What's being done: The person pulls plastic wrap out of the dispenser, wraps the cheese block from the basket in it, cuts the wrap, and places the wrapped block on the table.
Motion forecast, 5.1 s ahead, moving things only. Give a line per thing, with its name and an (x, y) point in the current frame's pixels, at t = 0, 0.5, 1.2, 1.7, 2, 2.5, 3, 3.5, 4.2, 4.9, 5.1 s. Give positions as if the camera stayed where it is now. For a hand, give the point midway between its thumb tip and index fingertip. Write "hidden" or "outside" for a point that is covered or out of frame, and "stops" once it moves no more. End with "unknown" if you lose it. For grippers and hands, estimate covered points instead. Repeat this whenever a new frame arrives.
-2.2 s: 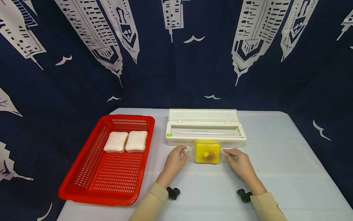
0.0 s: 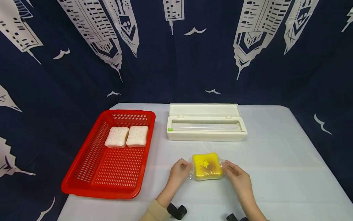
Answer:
left hand: (195, 166) (197, 165) (193, 166) (187, 164) (187, 165) (187, 167) (202, 167) (218, 177) (197, 161) (199, 161) (198, 157)
right hand: (227, 163) (216, 172) (220, 165) (216, 165) (216, 166) (216, 166) (215, 167) (216, 166) (215, 167) (219, 161) (220, 160)

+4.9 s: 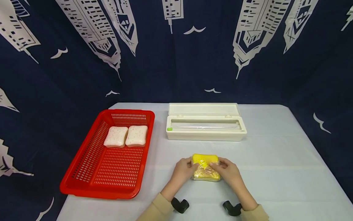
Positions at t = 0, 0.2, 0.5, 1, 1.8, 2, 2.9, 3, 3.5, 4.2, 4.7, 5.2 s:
yellow cheese block in plastic wrap: (206, 167) (206, 167) (208, 161) (207, 169) (207, 171) (207, 171) (215, 170) (224, 165) (262, 149) stops
left hand: (199, 161) (197, 157) (198, 153) (198, 167) (198, 166) (198, 165) (183, 160) (183, 160) (182, 161) (184, 163) (179, 145) (176, 125)
right hand: (218, 161) (220, 159) (224, 155) (223, 169) (218, 170) (217, 170) (225, 168) (234, 163) (275, 149) (274, 148) (257, 138) (245, 126)

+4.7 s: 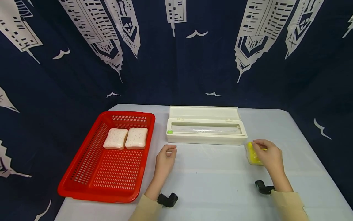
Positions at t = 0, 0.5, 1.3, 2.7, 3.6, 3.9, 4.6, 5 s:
clear plastic wrap sheet: hidden (207, 130) (206, 129) (208, 114) (214, 99) (214, 99) (216, 124) (213, 157)
left hand: (179, 148) (176, 128) (177, 129) (177, 102) (177, 79) (176, 79) (179, 129) (173, 171)
right hand: (258, 142) (246, 130) (240, 130) (250, 104) (265, 83) (270, 82) (280, 132) (282, 181)

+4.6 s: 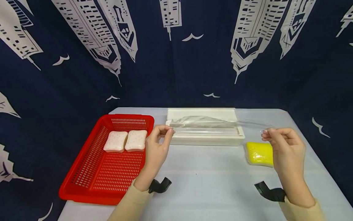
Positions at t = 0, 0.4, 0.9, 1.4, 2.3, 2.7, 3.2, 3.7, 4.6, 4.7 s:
clear plastic wrap sheet: (212, 125) (211, 157) (208, 175) (207, 177) (204, 174) stops
left hand: (176, 130) (171, 172) (171, 202) (169, 208) (175, 200) (176, 200) (142, 157) (132, 131) (140, 144) (138, 143)
right hand: (274, 131) (278, 180) (258, 205) (253, 209) (242, 204) stops

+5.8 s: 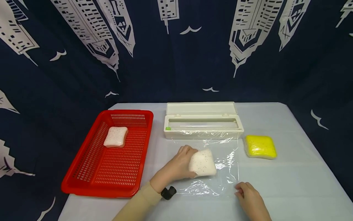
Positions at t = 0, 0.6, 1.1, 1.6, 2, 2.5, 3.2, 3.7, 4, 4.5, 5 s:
white speckled cheese block: (202, 163) (206, 170) stops
left hand: (200, 163) (205, 169) (187, 181) (176, 195) (175, 192) (174, 181) (174, 169) (177, 171) (177, 171) (173, 171) (194, 182)
right hand: (240, 192) (240, 192) (241, 191) (240, 198) (243, 197) (244, 192) (241, 175) (237, 175) (236, 173) (238, 171) (226, 181)

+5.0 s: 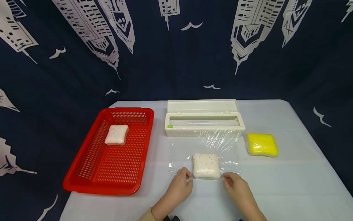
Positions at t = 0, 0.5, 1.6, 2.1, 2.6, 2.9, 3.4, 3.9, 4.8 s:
white speckled cheese block: (206, 166) (206, 166) (206, 145) (205, 142) stops
clear plastic wrap sheet: (206, 158) (206, 157) (206, 144) (205, 142) stops
left hand: (195, 179) (197, 177) (197, 146) (195, 138) (195, 137) (195, 137) (194, 139) (175, 132) (179, 129)
right hand: (227, 179) (224, 176) (222, 145) (223, 138) (222, 136) (222, 138) (221, 139) (220, 134) (222, 139)

